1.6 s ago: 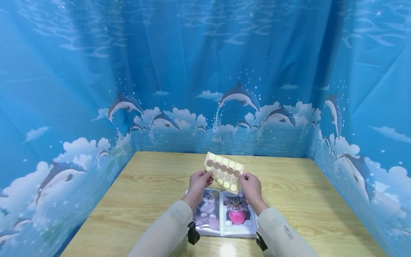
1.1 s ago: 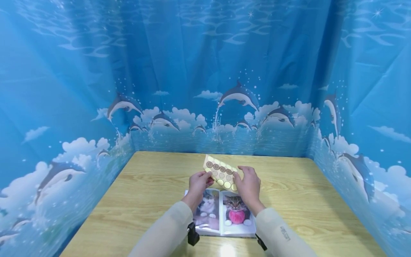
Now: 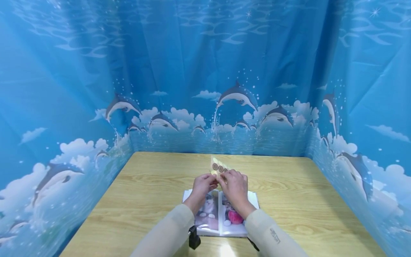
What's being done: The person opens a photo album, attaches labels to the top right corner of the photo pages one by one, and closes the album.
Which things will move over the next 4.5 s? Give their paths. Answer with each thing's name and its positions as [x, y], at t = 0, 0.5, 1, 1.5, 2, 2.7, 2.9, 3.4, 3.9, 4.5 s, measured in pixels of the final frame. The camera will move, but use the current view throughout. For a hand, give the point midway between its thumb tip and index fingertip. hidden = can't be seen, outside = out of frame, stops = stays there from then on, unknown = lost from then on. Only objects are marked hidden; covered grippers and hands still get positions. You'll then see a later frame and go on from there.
small round label: hidden hidden hidden hidden hidden hidden hidden [232, 174] [240, 176] [244, 180]
left hand: [216, 176] [217, 177] [218, 178] [218, 178] [217, 178] [215, 177] [215, 176] [212, 173] [206, 171] [203, 174]
right hand: [218, 177] [218, 178] [219, 178] [219, 181] [220, 179] [223, 177] [225, 177] [231, 176] [241, 178] [245, 182]

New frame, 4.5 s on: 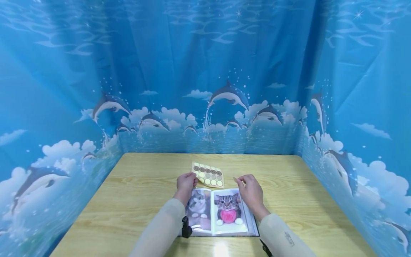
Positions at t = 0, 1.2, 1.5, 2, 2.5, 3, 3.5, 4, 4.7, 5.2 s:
small round label: [236, 179] [239, 183] [239, 186] [239, 187] [238, 189] [236, 193] [234, 195] hidden hidden hidden
left hand: [195, 175] [222, 197] [225, 206] [227, 214] stops
right hand: [237, 181] [241, 185] [240, 187] [239, 189] [238, 190] [235, 193] [233, 196] [232, 197] [231, 200] [230, 201]

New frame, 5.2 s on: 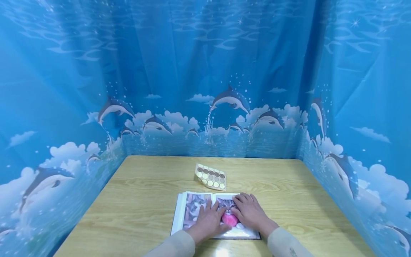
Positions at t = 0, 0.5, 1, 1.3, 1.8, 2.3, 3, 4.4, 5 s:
right hand: [232, 203] [230, 202] [231, 203] [232, 204] [234, 204] [233, 202] [232, 203] [235, 203] [241, 201]

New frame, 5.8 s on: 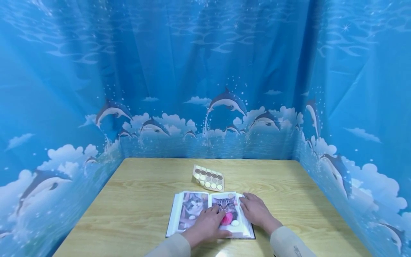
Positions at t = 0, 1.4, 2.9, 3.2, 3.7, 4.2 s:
left hand: [229, 224] [231, 224] [225, 217] [220, 211] [208, 209] [194, 209]

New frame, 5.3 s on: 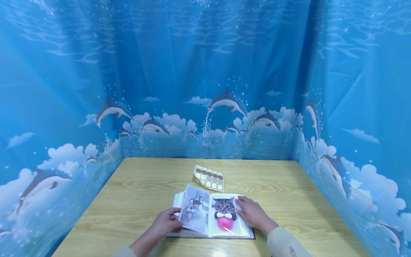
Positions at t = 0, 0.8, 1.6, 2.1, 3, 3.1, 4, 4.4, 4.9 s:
left hand: [181, 218] [177, 227] [174, 227] [175, 221] [183, 193] [184, 191] [193, 176] stops

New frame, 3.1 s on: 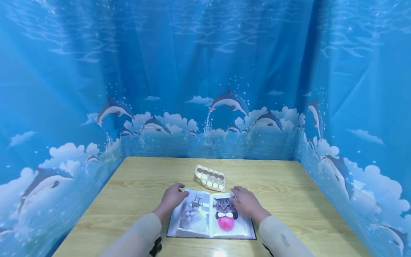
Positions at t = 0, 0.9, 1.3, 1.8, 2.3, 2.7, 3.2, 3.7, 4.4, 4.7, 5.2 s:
sheet of round stickers: [211, 178] [211, 178] [211, 177] [211, 178] [212, 177] [213, 176] [213, 175] [215, 176] [215, 186] stops
left hand: [185, 191] [194, 176] [194, 176] [197, 177] [201, 176] [203, 175] [201, 172] [202, 170] [204, 173] [205, 179] [206, 183]
right hand: [230, 194] [226, 187] [223, 189] [223, 192] [223, 192] [223, 190] [224, 183] [225, 179] [216, 185] [217, 186] [220, 185]

